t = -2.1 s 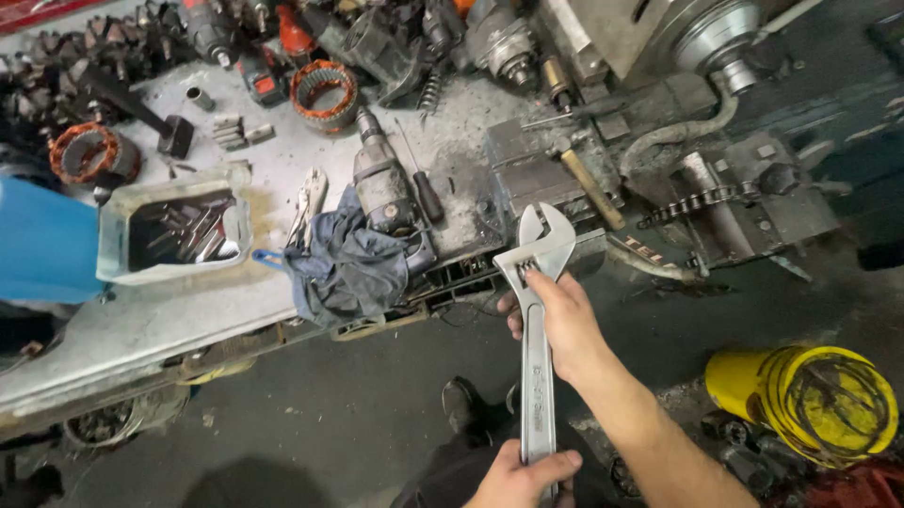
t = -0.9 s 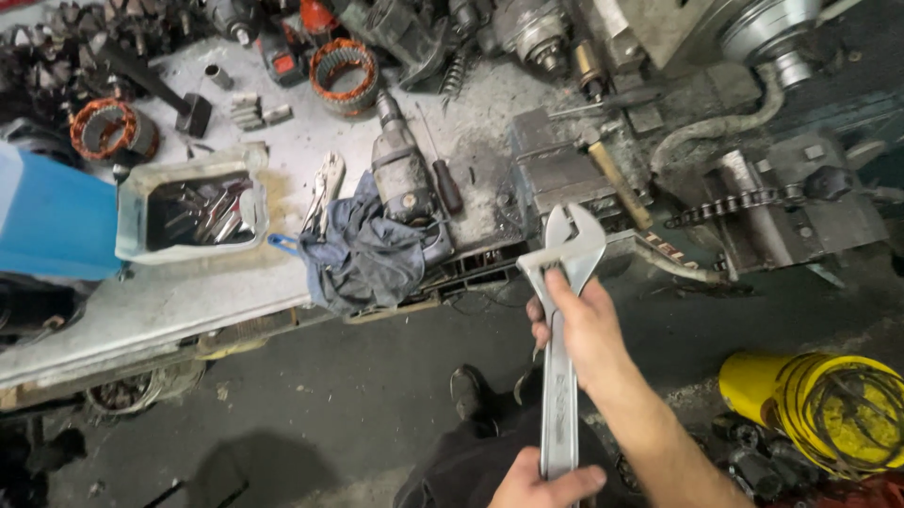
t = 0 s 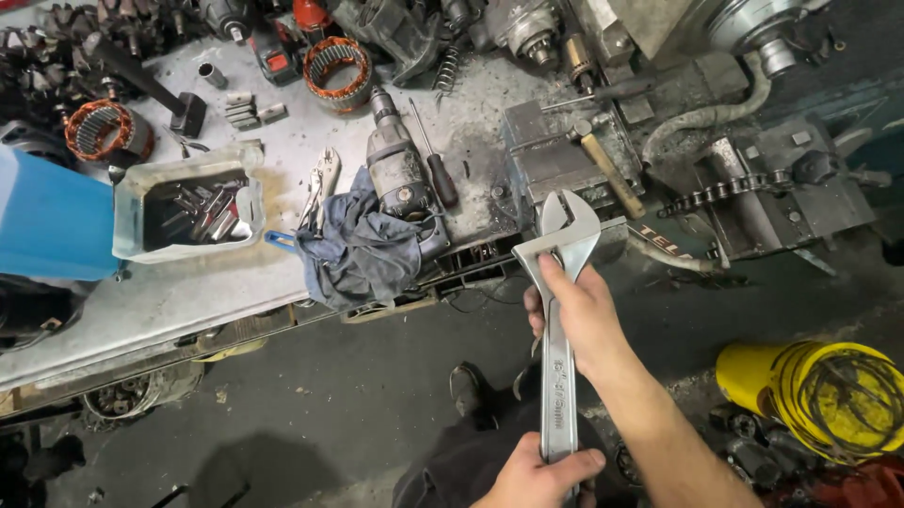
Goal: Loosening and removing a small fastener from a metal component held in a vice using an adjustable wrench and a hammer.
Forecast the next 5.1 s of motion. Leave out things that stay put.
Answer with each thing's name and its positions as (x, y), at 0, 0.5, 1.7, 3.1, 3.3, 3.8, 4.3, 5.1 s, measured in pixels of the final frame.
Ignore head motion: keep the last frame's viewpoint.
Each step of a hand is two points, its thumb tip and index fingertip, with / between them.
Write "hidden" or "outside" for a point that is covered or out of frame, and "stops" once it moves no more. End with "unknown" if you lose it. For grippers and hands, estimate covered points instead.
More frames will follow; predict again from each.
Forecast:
large silver adjustable wrench: (558, 332) (558, 332) (555, 334) (511, 331) (494, 322) (476, 298) (477, 265) (432, 229)
left hand: (599, 460)/(587, 471) (594, 463)/(584, 473) (583, 456)/(570, 475) (485, 475)/(481, 468) (439, 474)/(425, 459) (408, 423)/(419, 384) (414, 375)/(386, 305) (331, 255)/(336, 235)
right hand: (547, 259)/(541, 270) (558, 259)/(537, 265) (562, 253)/(535, 255) (478, 334)/(497, 365) (458, 320)/(468, 353) (447, 286)/(457, 310) (432, 262)/(452, 288) (414, 323)/(403, 303)

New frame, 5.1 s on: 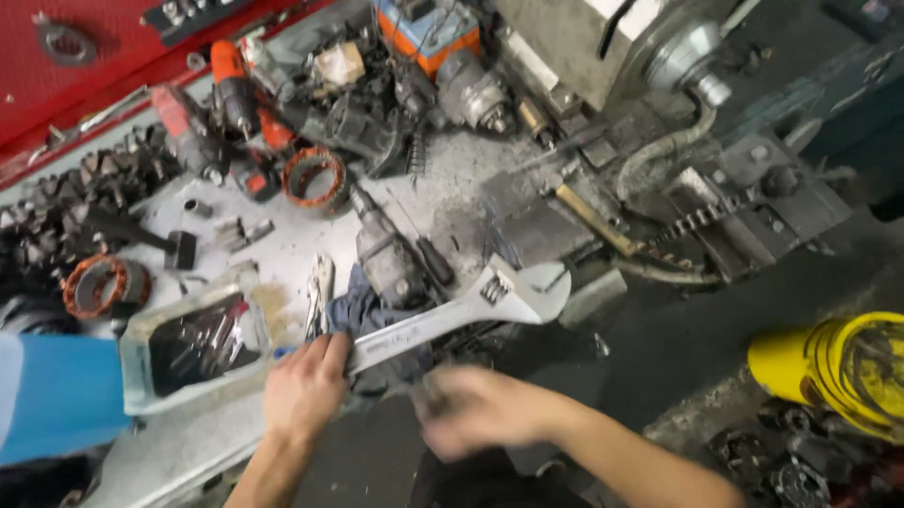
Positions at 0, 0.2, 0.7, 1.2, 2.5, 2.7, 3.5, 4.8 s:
large silver adjustable wrench: (435, 322) (440, 306) (439, 260) (466, 222) (491, 224) (487, 200) (553, 174) (622, 188)
left hand: (340, 371)/(342, 350) (330, 316)/(337, 308) (351, 217)/(349, 212) (402, 147)/(395, 142) (407, 134)/(389, 123) (424, 125)/(450, 151) (526, 72)/(543, 93) (639, 74)/(645, 109)
right hand: (438, 444)/(422, 418) (615, 331)/(597, 306) (632, 281)/(599, 263) (630, 283)/(595, 268) (428, 169)/(446, 184) (432, 143)/(449, 168) (539, 90)/(521, 114) (652, 97)/(621, 122)

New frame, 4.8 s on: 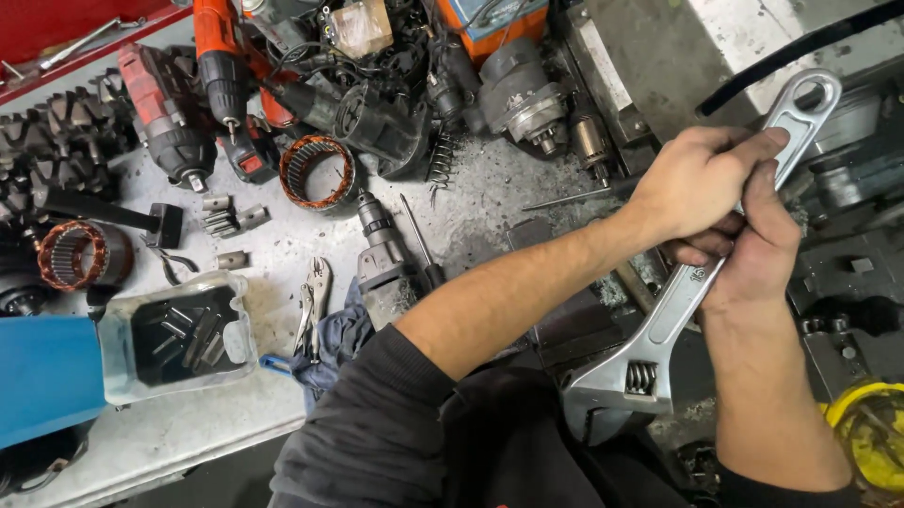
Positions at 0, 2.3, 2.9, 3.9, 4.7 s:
large silver adjustable wrench: (695, 278) (714, 339) (733, 325) (740, 392) (703, 430)
left hand: (780, 132)/(766, 171) (700, 387)/(709, 339) (701, 419)/(737, 384) (698, 465)/(756, 462) (657, 483)/outside

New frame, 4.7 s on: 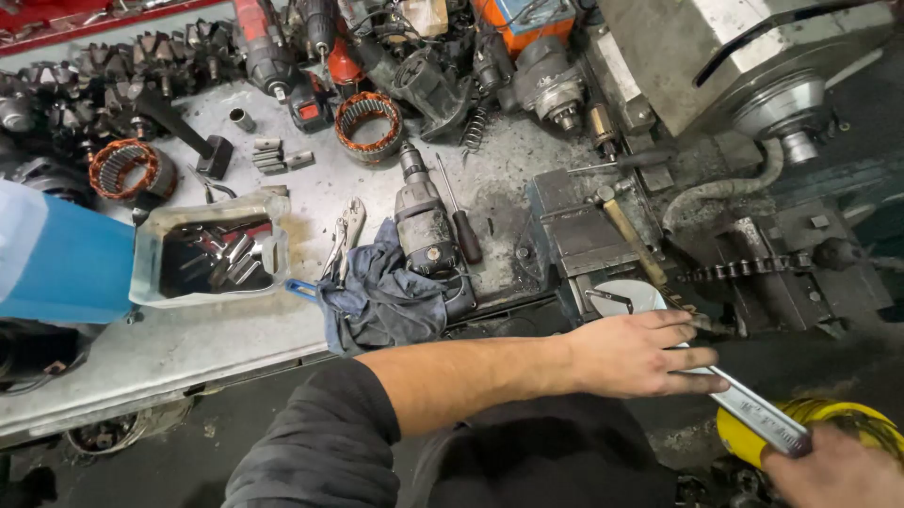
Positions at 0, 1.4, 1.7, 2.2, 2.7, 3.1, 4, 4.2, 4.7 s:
large silver adjustable wrench: (699, 370) (639, 393) (610, 399) (573, 396) (496, 401) (476, 329) (488, 222) (493, 208) (497, 204)
left hand: (670, 374)/(724, 383) (663, 467)/(669, 466) (607, 472)/(605, 463) (551, 469)/(555, 461) (471, 396)/(516, 372) (361, 430)/(395, 323) (379, 210)/(392, 193) (399, 157)/(411, 148) (435, 114)/(442, 107)
right hand: (786, 488)/(772, 474) (658, 501)/(659, 503) (591, 485)/outside (534, 483)/(521, 499) (457, 400)/(437, 412) (417, 323)/(379, 318) (711, 429)/(691, 430) (735, 366)/(715, 365) (440, 168)/(438, 186)

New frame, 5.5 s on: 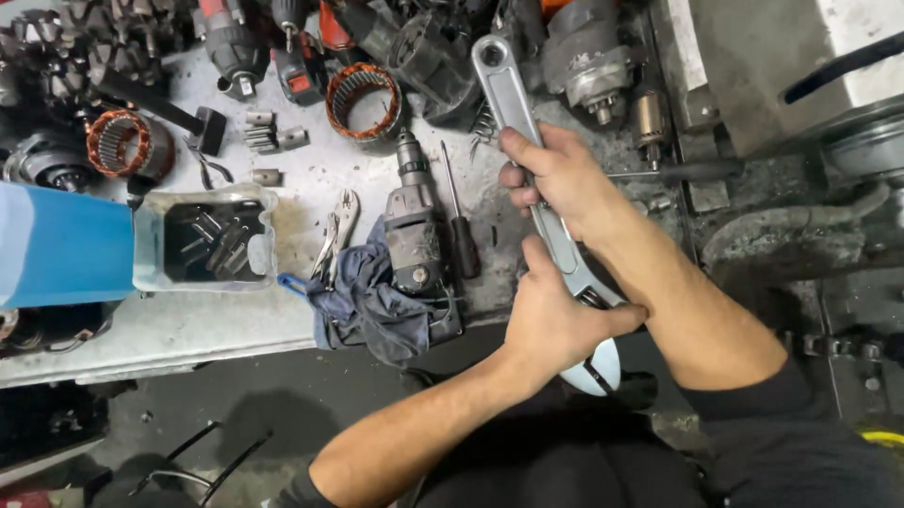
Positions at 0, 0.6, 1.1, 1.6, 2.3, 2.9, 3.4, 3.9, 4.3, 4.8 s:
large silver adjustable wrench: (547, 219) (559, 224) (578, 227) (701, 256) (773, 337) (734, 464) (694, 481) (525, 492) (476, 446) (450, 384)
left hand: (642, 311)/(555, 245) (637, 314)/(578, 260) (652, 345)/(581, 269) (663, 389)/(663, 283) (721, 391)/(715, 352) (705, 441)/(705, 433) (672, 496)/(657, 494) outside/(487, 468) outside/(397, 487) (375, 449)/(372, 403)
right hand: (506, 138)/(506, 153) (520, 132)/(521, 144) (553, 88)/(534, 113) (809, 100)/(776, 122) outside unknown

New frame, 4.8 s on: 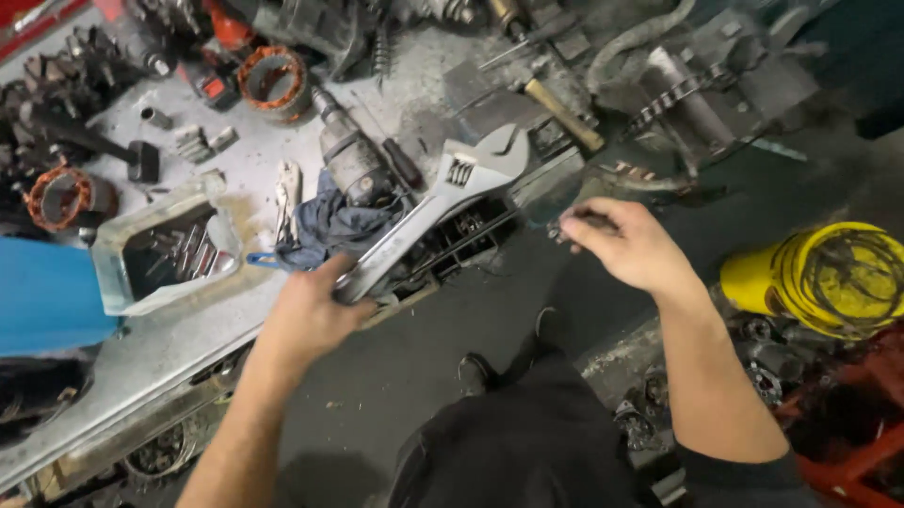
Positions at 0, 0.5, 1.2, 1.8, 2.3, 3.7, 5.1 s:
wooden-handled ball-peen hammer: (557, 109) (557, 109) (557, 109) (570, 132) (615, 152) (599, 171) (636, 160)
small dark metal part: (593, 222) (587, 140) (599, 124) hidden hidden hidden hidden
left hand: (371, 303)/(356, 272) (347, 292)/(332, 266) (341, 269)/(335, 242) (336, 252)/(332, 230) (336, 248)/(330, 233) (347, 258)/(338, 241) (355, 271)/(344, 251)
right hand: (567, 230)/(563, 229) (579, 154)/(593, 128) (586, 142)/(598, 120) (575, 154)/(593, 145) (623, 191)/(654, 204) (614, 210)/(645, 206) (640, 206)/(662, 215)

